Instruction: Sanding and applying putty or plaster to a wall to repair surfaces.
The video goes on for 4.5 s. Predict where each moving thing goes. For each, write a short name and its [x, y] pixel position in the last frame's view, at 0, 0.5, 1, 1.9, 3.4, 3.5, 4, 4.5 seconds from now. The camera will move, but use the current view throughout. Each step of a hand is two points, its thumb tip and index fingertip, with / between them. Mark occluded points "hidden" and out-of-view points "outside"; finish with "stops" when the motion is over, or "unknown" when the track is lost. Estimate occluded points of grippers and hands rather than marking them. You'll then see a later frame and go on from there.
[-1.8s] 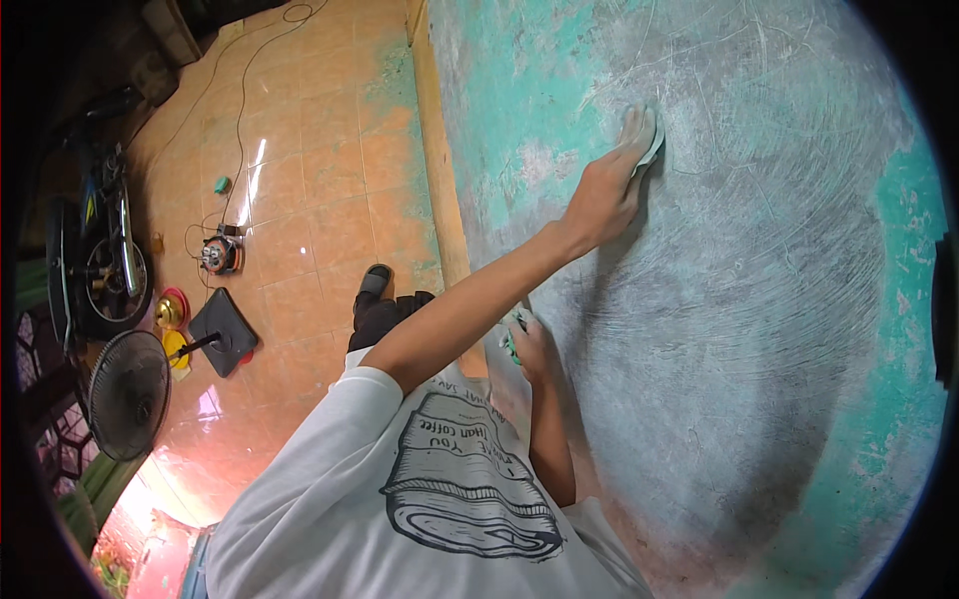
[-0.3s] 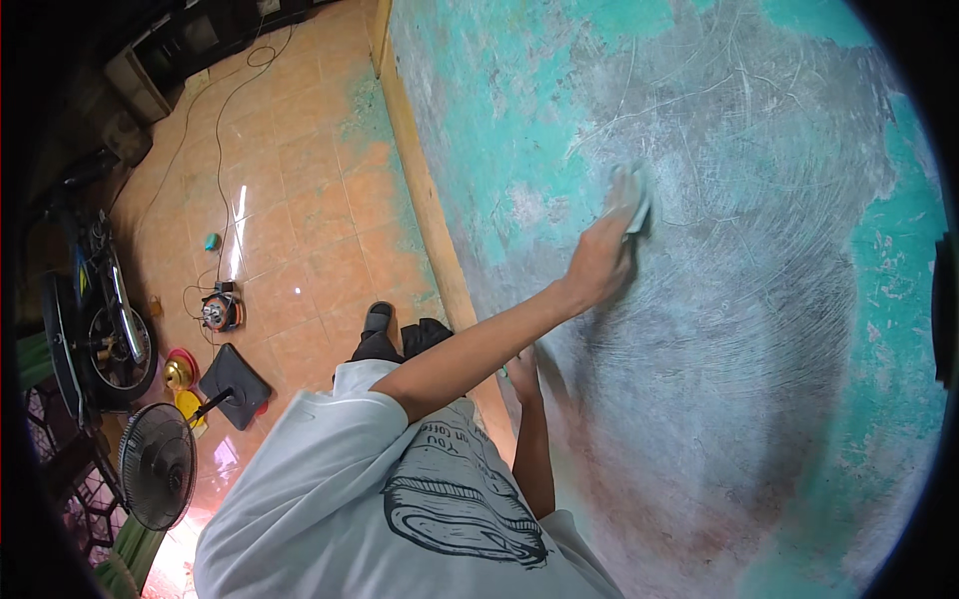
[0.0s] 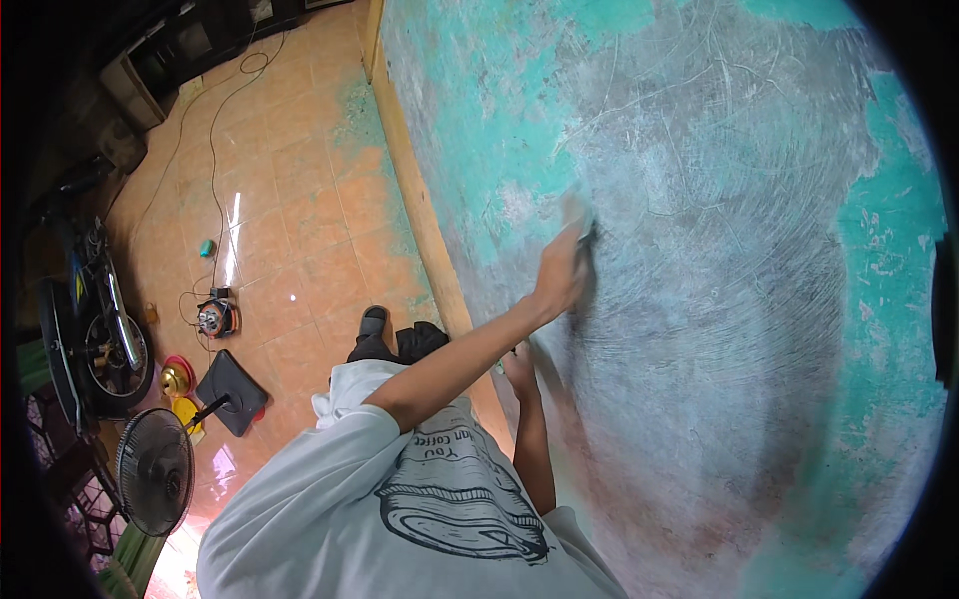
folded sandpaper sheet: [581, 222] [605, 211] [626, 206] [607, 237] [607, 227] [581, 239] [582, 238] [569, 238]
left hand: [574, 249]/[579, 213] [590, 243]/[594, 202] [607, 248]/[619, 216] [590, 267]/[597, 234] [592, 267]/[603, 235] [568, 268]/[576, 239] [574, 269]/[585, 238] [565, 260]/[572, 234]

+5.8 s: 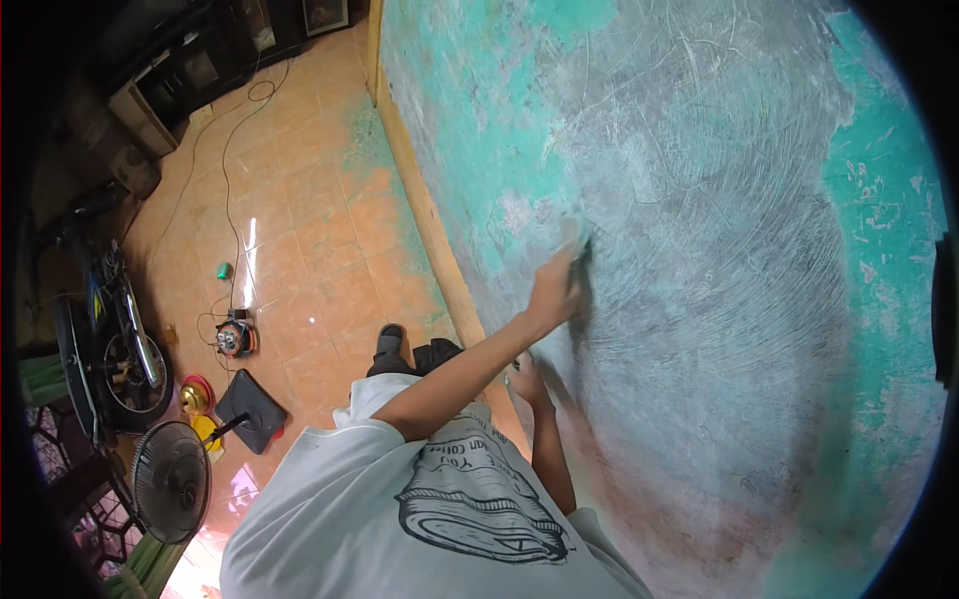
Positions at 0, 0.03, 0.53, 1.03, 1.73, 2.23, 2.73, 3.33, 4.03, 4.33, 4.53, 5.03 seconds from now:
folded sandpaper sheet: [580, 238] [565, 241] [539, 251] [533, 242] [613, 192] [587, 204] [575, 224] [562, 184] [565, 192] [577, 224] [572, 220] [574, 229]
putty knife: [515, 362] [515, 361] [510, 358] [509, 355] [515, 348] [519, 343] [517, 355] [511, 343] [514, 342] [516, 352] stops
left hand: [573, 268]/[580, 244] [563, 269]/[569, 245] [547, 269]/[551, 243] [543, 260]/[547, 241] [599, 235]/[607, 208] [577, 235]/[583, 212] [568, 246]/[574, 217] [561, 227]/[566, 200] [566, 229]/[572, 205] [567, 251]/[574, 211] stops

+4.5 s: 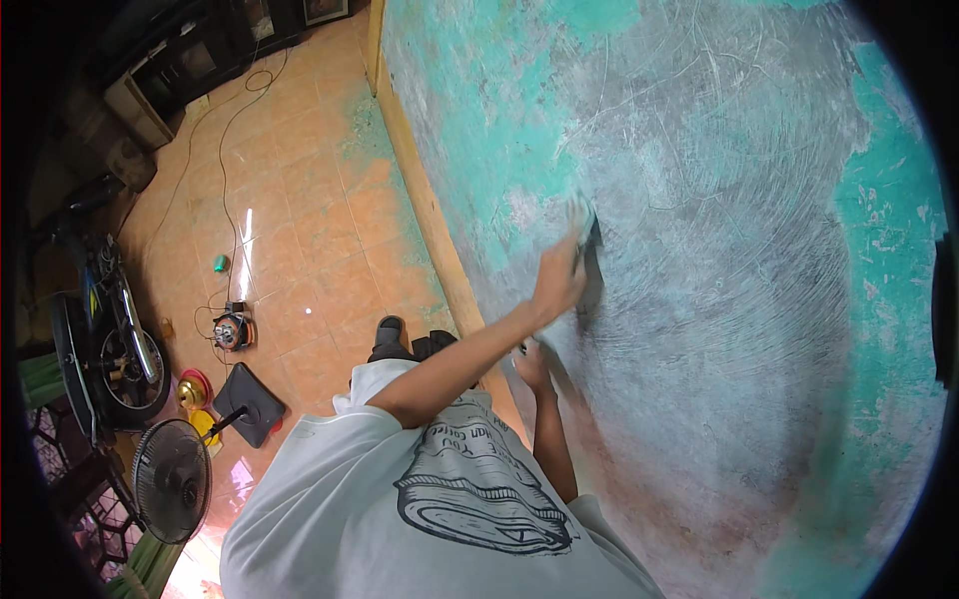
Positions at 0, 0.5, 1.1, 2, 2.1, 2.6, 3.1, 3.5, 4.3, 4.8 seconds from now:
folded sandpaper sheet: [584, 222] [587, 231] [581, 213] [580, 213] [574, 191] [578, 215] [583, 226] [534, 187] [498, 281] [496, 242]
putty knife: [521, 347] [523, 350] [523, 345] [524, 343] [523, 334] [523, 341] [523, 342] [524, 316] [527, 290] [523, 309]
left hand: [575, 252]/[583, 217] [582, 249]/[588, 220] [580, 237]/[580, 201] [575, 241]/[580, 204] [570, 229]/[576, 194] [565, 247]/[571, 196] [568, 258]/[578, 227] [536, 188]/[541, 181] [487, 292]/[500, 254] [492, 255]/[502, 235]
right hand: [512, 343]/[515, 337] [514, 345]/[517, 339] [516, 346]/[518, 339] [516, 339]/[519, 331] [517, 340]/[520, 333] [518, 342]/[519, 337] [516, 341]/[519, 334] [525, 328]/[526, 315] [517, 296]/[515, 303] [519, 320]/[509, 325]

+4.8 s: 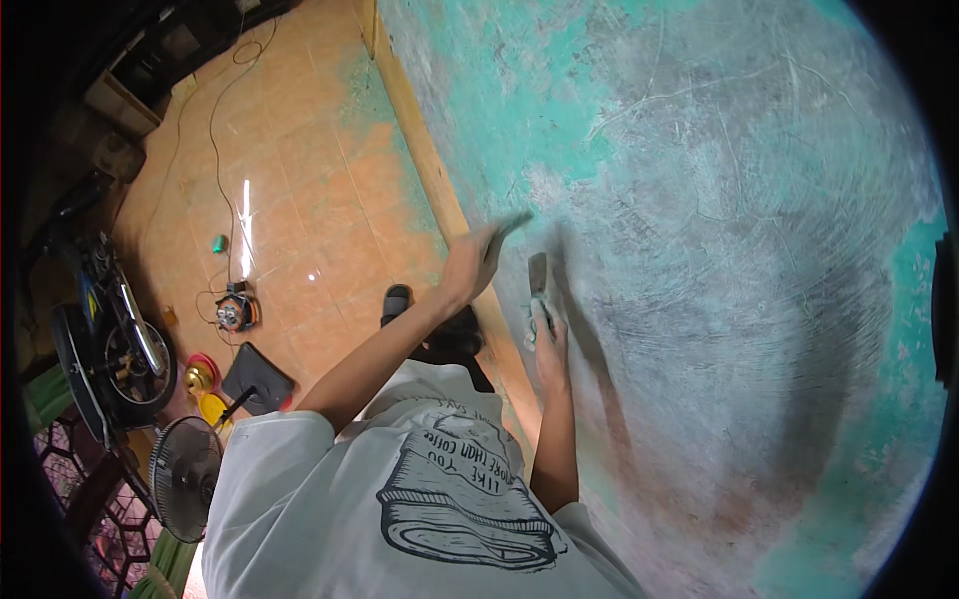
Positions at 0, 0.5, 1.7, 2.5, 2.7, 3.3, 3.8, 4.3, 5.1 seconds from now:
folded sandpaper sheet: [511, 225] [637, 213] [622, 189] [601, 145] [605, 209] [516, 270] [504, 258] [626, 138] [596, 179]
putty knife: [539, 294] [534, 305] [541, 333] [534, 329] [535, 343] [544, 280] [541, 279] [525, 312] [526, 324]
left hand: [507, 240]/[517, 217] [620, 239]/[627, 212] [610, 218]/[615, 200] [592, 188]/[597, 165] [596, 226]/[598, 212] [510, 261]/[507, 262] [501, 274]/[500, 270] [597, 169]/[620, 122] [587, 208]/[597, 173]
right hand: [536, 306]/[525, 310] [529, 337]/[525, 332] [535, 336]/[530, 336] [532, 337]/[529, 331] [530, 338]/[526, 333] [542, 296]/[530, 292] [533, 288]/[522, 295] [516, 319]/[507, 316] [517, 322]/[513, 320]

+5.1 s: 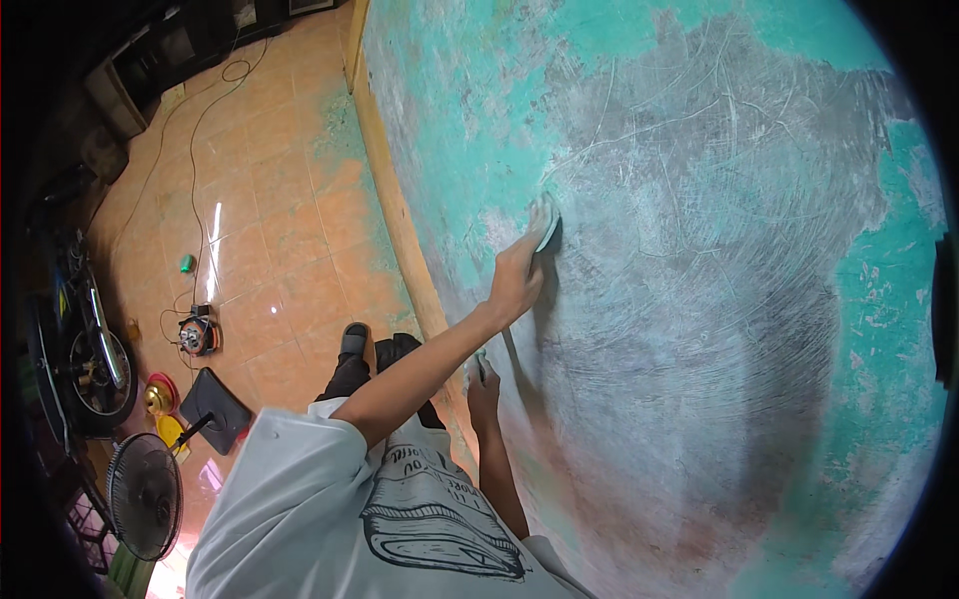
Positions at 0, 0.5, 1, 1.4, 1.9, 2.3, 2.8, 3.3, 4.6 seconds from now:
folded sandpaper sheet: [548, 223] [530, 227] [535, 229] [580, 200] [583, 194] [608, 179] [589, 181] [580, 180] [568, 220]
left hand: [539, 251]/[550, 217] [523, 255]/[534, 224] [526, 257]/[538, 224] [561, 237]/[575, 208] [559, 230]/[576, 194] [571, 232]/[591, 192] [562, 227]/[575, 195] [556, 227]/[570, 195] [549, 253]/[562, 224]
right hand: [471, 361]/[467, 360] [478, 361]/[473, 360] [481, 358]/[488, 340] [484, 350]/[490, 333] [482, 348]/[476, 342] [478, 348]/[472, 343] [477, 347]/[470, 346] [483, 355]/[473, 369] [485, 358]/[476, 371]

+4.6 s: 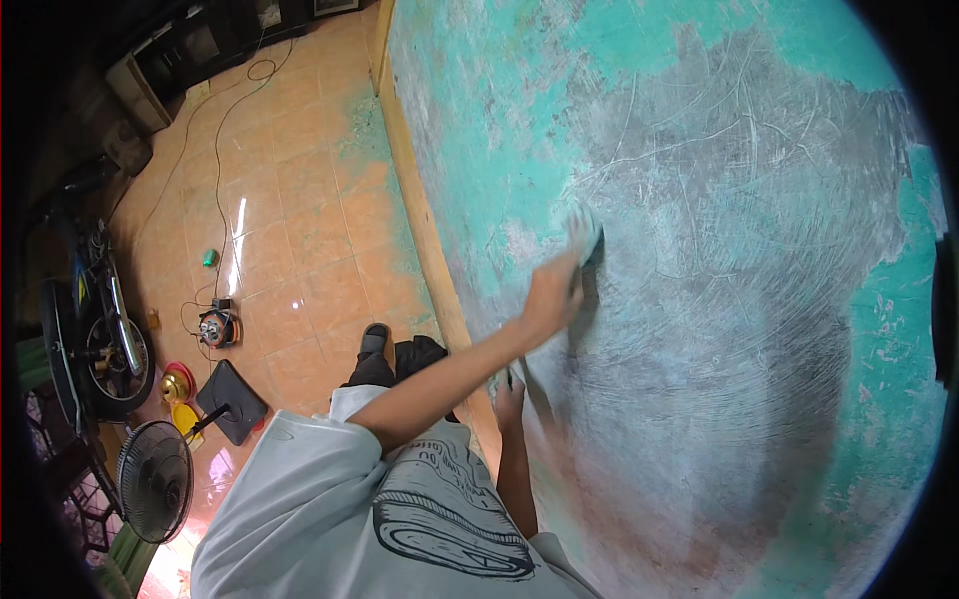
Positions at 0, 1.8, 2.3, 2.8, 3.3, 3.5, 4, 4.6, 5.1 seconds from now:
folded sandpaper sheet: [589, 235] [573, 207] [580, 240] [572, 198] [579, 219] [574, 211] [570, 196] [562, 231] [568, 222]
left hand: [569, 267]/[583, 239] [563, 250]/[575, 224] [559, 264]/[577, 231] [550, 240]/[568, 205] [556, 255]/[571, 228] [554, 251]/[572, 214] [552, 234]/[566, 207] [552, 262]/[567, 228] [557, 253]/[571, 216]

